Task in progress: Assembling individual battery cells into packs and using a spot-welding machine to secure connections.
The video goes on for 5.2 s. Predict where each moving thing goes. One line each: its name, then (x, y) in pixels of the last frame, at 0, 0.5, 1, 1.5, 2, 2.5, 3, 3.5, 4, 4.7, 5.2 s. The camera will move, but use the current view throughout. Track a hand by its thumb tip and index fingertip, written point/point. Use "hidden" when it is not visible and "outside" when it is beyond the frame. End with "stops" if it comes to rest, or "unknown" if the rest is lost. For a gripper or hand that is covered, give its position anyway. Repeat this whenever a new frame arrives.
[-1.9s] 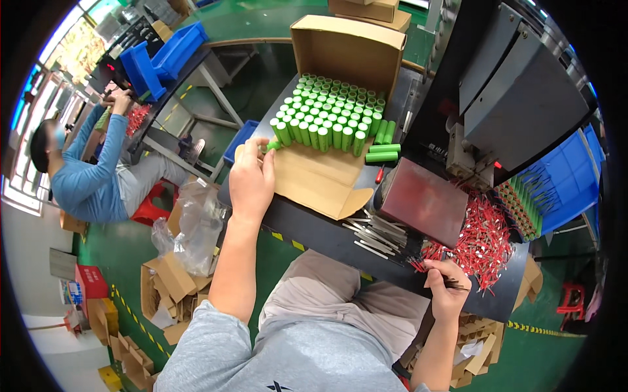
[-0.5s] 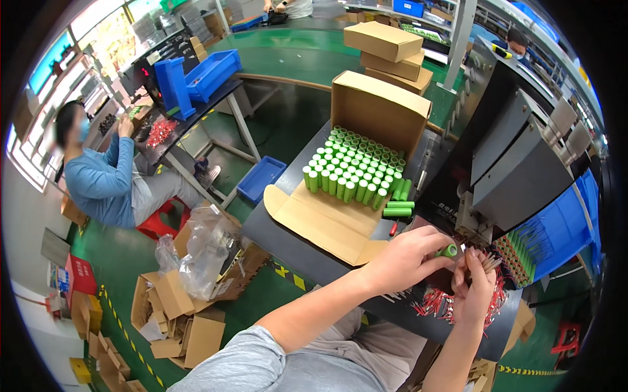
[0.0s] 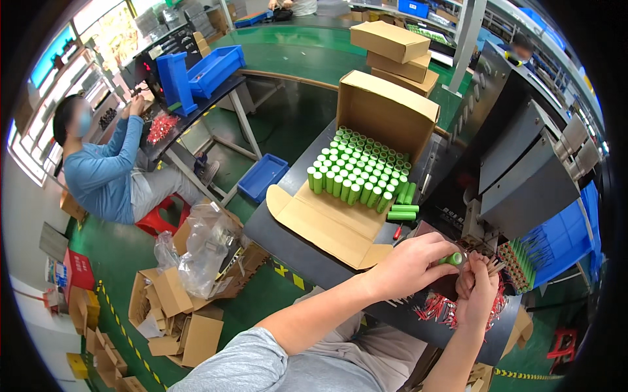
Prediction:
green battery cell: (452, 260) (452, 260) (454, 260) (448, 255) (450, 252) (449, 251) (451, 254) (427, 257) (426, 244) (450, 254) (451, 255)
bunch of metal strips: (494, 268) (489, 263) (490, 266) (487, 263) (488, 259) (489, 259) (490, 265) hidden hidden (466, 302) (480, 295)
left hand: (453, 269)/(456, 253) (452, 269)/(456, 251) (451, 270)/(456, 250) (445, 266)/(452, 247) (449, 263)/(451, 244) (447, 261)/(450, 244) (450, 264)/(454, 246) (430, 269)/(440, 249) (435, 253)/(435, 241) (452, 268)/(456, 249) (453, 268)/(458, 248)
right hand: (477, 252)/(472, 266) (472, 251)/(468, 264) (469, 253)/(468, 263) (465, 248)/(460, 262) (467, 246)/(463, 262) (466, 245)/(464, 259) (473, 251)/(469, 261) (465, 299)/(471, 292) (459, 301)/(464, 299) (459, 303)/(468, 300) (481, 288)/(483, 289)

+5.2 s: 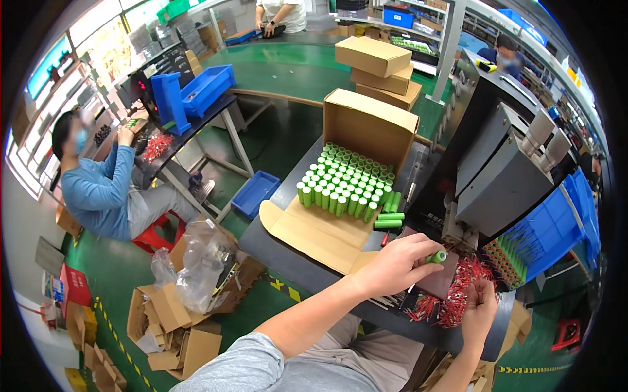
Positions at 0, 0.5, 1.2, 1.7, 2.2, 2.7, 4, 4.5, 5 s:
green battery cell: (437, 257) (437, 258) (434, 254) (435, 252) (437, 251) (435, 268) (510, 254) hidden hidden
bunch of metal strips: (471, 293) (486, 282) (477, 273) (478, 271) (479, 271) (481, 283) hidden (453, 325) (448, 322)
thin metal strip: (410, 288) (410, 289) (408, 287) (415, 287) (417, 286) (407, 307) hidden hidden hidden
left hand: (439, 269)/(443, 250) (438, 269)/(443, 250) (431, 264)/(437, 247) (433, 262)/(435, 247) (434, 262)/(434, 246) (431, 279)/(434, 265) (423, 328)/(425, 323) (393, 296)/(395, 287) (305, 214)/(297, 182)
right hand: (472, 286)/(474, 288) (462, 266)/(461, 260) (450, 257)/(447, 254) (450, 255)/(446, 254) (448, 257)/(449, 255) (449, 272)/(447, 265) (509, 250)/(511, 247) (446, 317)/(433, 317) (427, 311)/(424, 309)

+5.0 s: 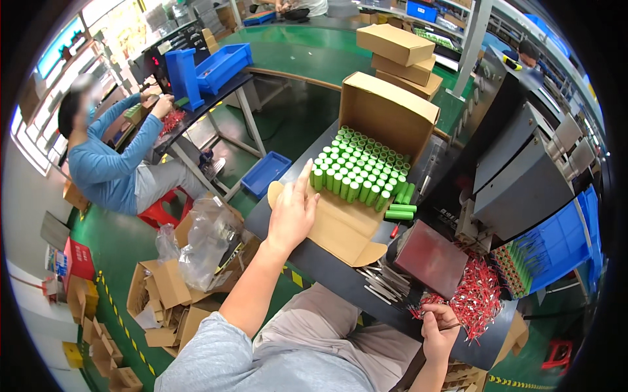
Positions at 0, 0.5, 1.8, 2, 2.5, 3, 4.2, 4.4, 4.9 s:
green battery cell: (312, 177) (316, 191) (446, 256) (447, 257) (445, 254) (447, 253) (443, 252) (442, 262) (410, 253)
bunch of metal strips: (449, 324) (445, 325) (484, 295) (486, 281) (482, 265) (484, 262) (481, 265) (497, 304) hidden
left hand: (315, 198)/(309, 164) (321, 197)/(316, 185) (445, 269)/(447, 251) (444, 266)/(450, 252) (440, 265)/(447, 249) (444, 264)/(447, 245) (441, 263)/(444, 247) (439, 272)/(446, 255) (424, 257)/(426, 249)
right hand: (430, 310)/(427, 308) (426, 313)/(424, 320) (469, 274)/(463, 281) (467, 262)/(461, 268) (459, 250)/(455, 254) (461, 248)/(457, 256) (459, 252)/(454, 255) (486, 282)/(479, 286) (461, 301)/(465, 297)

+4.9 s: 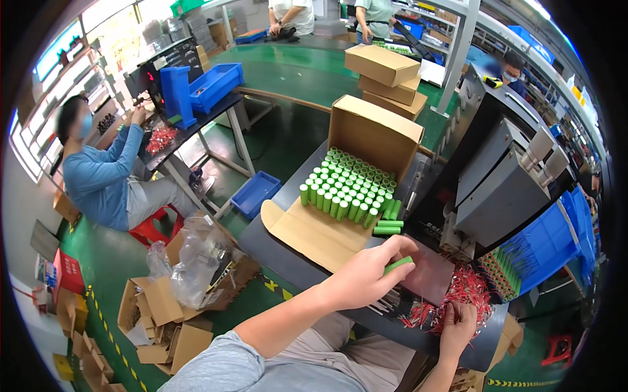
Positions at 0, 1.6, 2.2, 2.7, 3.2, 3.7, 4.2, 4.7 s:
green battery cell: (398, 265) (433, 265) (433, 265) (434, 264) (434, 266) (431, 262) (433, 260) (435, 259)
bunch of metal strips: hidden (479, 316) (479, 310) (478, 303) (469, 284) stops
left hand: (412, 267)/(413, 259) (436, 277)/(436, 263) (437, 276)/(439, 260) (437, 274)/(439, 257) (433, 277)/(437, 261) (431, 274)/(434, 258) (430, 270)/(432, 254) (431, 270)/(433, 252)
right hand: (451, 308)/(455, 304) (464, 304)/(466, 310) (454, 308)/(455, 307) (463, 290)/(459, 288) (449, 267)/(445, 266) (448, 264)/(446, 259) stops

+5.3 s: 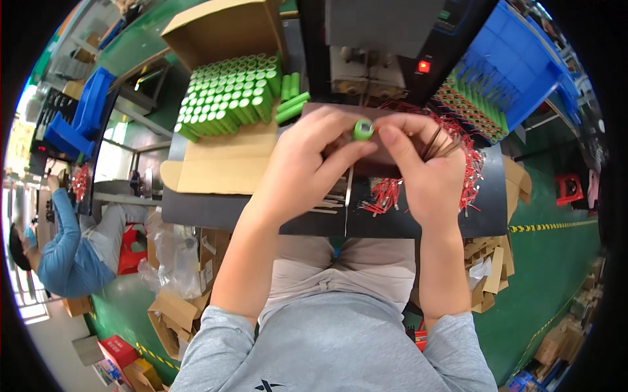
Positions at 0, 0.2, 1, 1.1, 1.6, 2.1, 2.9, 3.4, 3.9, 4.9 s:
green battery cell: (362, 130) (376, 191) (461, 95) (466, 96) hidden hidden hidden hidden hidden hidden
green battery cell: hidden hidden hidden hidden (173, 132) (186, 132) (270, 138) (350, 126) (355, 118) (356, 117)
bunch of metal strips: (441, 145) hidden hidden hidden (445, 204) (424, 205) (426, 206) (450, 191) (427, 113) (427, 107)
thin metal strip: (348, 193) (349, 253) hidden hidden hidden hidden hidden hidden hidden hidden
left hand: (361, 148)/(359, 128) (377, 213)/(374, 193) (385, 220)/(388, 216) (389, 220)/(392, 216) (365, 213)/(365, 206) (207, 148)/(181, 124) (288, 138)/(273, 123) (362, 141)/(353, 121) (359, 137)/(353, 112) (356, 133)/(352, 105)
right hand: (389, 128)/(385, 121) (392, 202)/(387, 173) (454, 94)/(463, 88) (463, 94)/(470, 87) (418, 197)/(401, 202) (389, 199)/(385, 194) (392, 203)/(392, 205) (414, 170)/(416, 182) (377, 104)/(382, 113) (377, 100)/(382, 111)

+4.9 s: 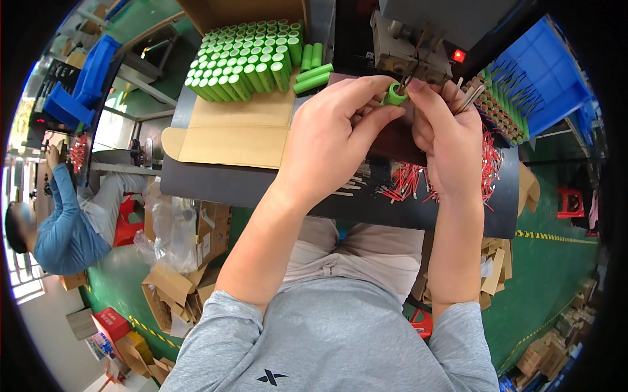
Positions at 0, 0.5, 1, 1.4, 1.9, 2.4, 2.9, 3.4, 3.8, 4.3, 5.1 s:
green battery cell: (395, 95) (395, 93) (343, 108) (371, 101) (383, 99) (391, 103) (391, 104) (390, 101) (396, 106) (396, 98) (396, 94)
bunch of metal strips: (466, 98) (466, 98) hidden hidden hidden hidden hidden (470, 135) (475, 134) (469, 131) (478, 123)
left hand: (386, 113)/(384, 83) (385, 111)/(385, 85) (367, 119)/(368, 94) (391, 116)/(389, 96) (402, 115)/(396, 87) (409, 123)/(404, 96) (408, 122)/(403, 95) (404, 123)/(398, 98) (405, 127)/(401, 104) (399, 120)/(396, 95) (397, 112)/(388, 85)
right hand: (415, 81)/(418, 94) (418, 79)/(413, 96) (447, 159)/(452, 148) (441, 160)/(445, 158) (438, 160)/(442, 157) (455, 157)/(456, 156) (458, 156)/(458, 154) (432, 121)/(430, 116) (429, 113)/(424, 105) (416, 107)/(411, 96) (416, 100)/(411, 86)

